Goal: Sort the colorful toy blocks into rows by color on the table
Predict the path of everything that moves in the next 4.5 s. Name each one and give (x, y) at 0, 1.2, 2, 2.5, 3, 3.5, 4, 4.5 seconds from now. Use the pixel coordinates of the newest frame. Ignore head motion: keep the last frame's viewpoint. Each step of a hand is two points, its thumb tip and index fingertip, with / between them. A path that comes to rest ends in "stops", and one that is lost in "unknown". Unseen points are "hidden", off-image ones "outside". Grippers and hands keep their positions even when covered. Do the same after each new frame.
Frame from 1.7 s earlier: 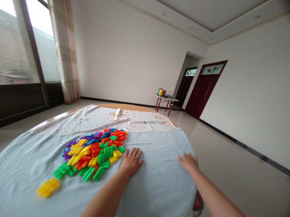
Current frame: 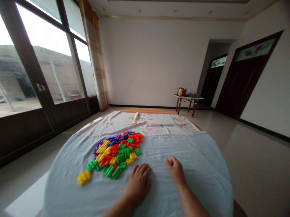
pile of colorful toy blocks: (116, 152) (119, 152) (113, 153) (120, 152) (131, 152) (135, 151) (135, 149) (140, 148)
left hand: (150, 180)/(152, 169) (103, 160)/(101, 156) (84, 159)/(86, 155) (84, 159)/(86, 156) (92, 157)/(89, 156) (96, 157)/(93, 154) stops
right hand: (166, 158)/(171, 165) (163, 161)/(169, 168) (107, 163)/(107, 158) (94, 166)/(100, 159) (133, 159)/(135, 154) (105, 183)/(107, 175) (97, 154)/(99, 147) (109, 149)/(114, 144)

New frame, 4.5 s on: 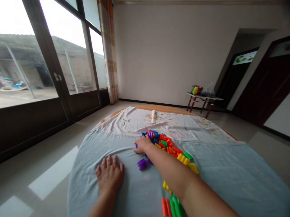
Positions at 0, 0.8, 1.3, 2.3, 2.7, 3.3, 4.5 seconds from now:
pile of colorful toy blocks: (167, 154) (174, 166) (167, 165) (169, 165) (178, 169) (176, 165) (176, 165)
left hand: (120, 163)/(115, 156) (120, 163)/(115, 156) (120, 163)/(115, 156) (120, 162)/(115, 156) (120, 162)/(115, 155) (120, 162)/(115, 156) (112, 148)/(106, 146)
right hand: (134, 151)/(136, 145) (149, 158)/(151, 157) (144, 137)/(145, 134) (157, 135)/(155, 132) (164, 140)/(161, 136) (133, 141)/(138, 133) (216, 172)/(219, 165)

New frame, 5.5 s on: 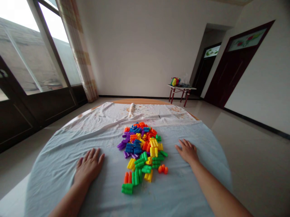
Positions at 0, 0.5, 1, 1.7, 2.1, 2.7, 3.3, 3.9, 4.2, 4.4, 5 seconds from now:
pile of colorful toy blocks: (141, 151) (141, 151) (141, 151) (141, 151) (140, 151) (134, 151) (134, 149) (135, 147) (136, 146) (135, 147) (133, 147)
left hand: (102, 156)/(99, 150) (107, 159)/(102, 154) (107, 159)/(102, 153) (105, 160)/(101, 154) (106, 160)/(102, 154) (106, 161)/(102, 155) (102, 163)/(102, 156) (131, 170)/(128, 153) (135, 148)/(130, 139) (131, 139)/(124, 131) (131, 151)/(123, 140)
right hand: (177, 147)/(180, 141) (179, 145)/(181, 141) (182, 146)/(182, 141) (180, 147)/(179, 143) (153, 159)/(156, 142) (140, 174)/(142, 149) (141, 156)/(145, 139) (144, 167)/(142, 148) (136, 143)/(136, 139) (135, 133)/(137, 126) (140, 148)/(144, 136)

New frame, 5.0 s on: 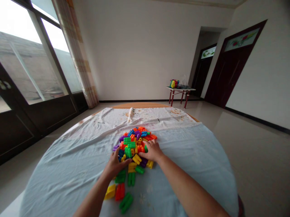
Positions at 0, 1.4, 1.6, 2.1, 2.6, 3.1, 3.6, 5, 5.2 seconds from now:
pile of colorful toy blocks: (132, 154) (131, 164) (132, 165) (130, 167) (129, 168) (132, 166) (132, 164) (132, 166) (134, 165)
left hand: (130, 158)/(121, 147) (117, 156)/(120, 150) (115, 155)/(119, 150) (111, 154)/(116, 149) (119, 155)/(123, 150) (117, 143)/(118, 140) (120, 137)/(121, 136) (103, 156)/(109, 159) (103, 157)/(109, 159)
right hand: (139, 154)/(143, 142) (134, 158)/(134, 156) (137, 142)/(136, 141) (125, 155)/(125, 147) (139, 173)/(133, 164) (143, 160)/(142, 150) (149, 154)/(149, 146) (139, 159)/(138, 148) (150, 138)/(150, 133)

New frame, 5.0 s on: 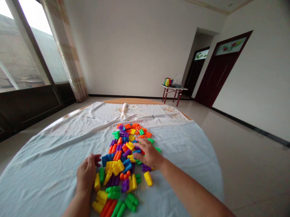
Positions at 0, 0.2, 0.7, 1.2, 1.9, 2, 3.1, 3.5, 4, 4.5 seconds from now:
orange toy block: hidden hidden hidden (142, 161) (143, 153) (145, 150) (160, 131) (157, 129) stops
right hand: (134, 156)/(133, 145) (145, 134)/(145, 129) (136, 138)/(136, 133) (143, 143)/(141, 140) (147, 151)/(145, 148) (150, 148)/(148, 147) (159, 133)/(160, 131) (156, 130)/(158, 129) (152, 140)/(151, 138) (135, 153)/(134, 153)

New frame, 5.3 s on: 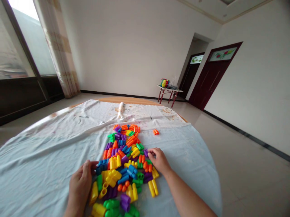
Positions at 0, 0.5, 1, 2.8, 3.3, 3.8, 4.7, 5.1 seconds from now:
yellow toy block: (135, 153) (135, 153) (135, 154) (166, 138) (170, 135) (173, 131) stops
orange toy block: hidden hidden hidden (135, 153) (135, 153) (135, 153) (151, 142) (158, 145)
right hand: (150, 154)/(148, 153) (147, 157)/(145, 158) (135, 155)/(131, 153) (168, 142)/(165, 136) (170, 137)/(169, 133) (173, 133)/(173, 129) (156, 147)/(150, 142) (160, 150)/(159, 143)

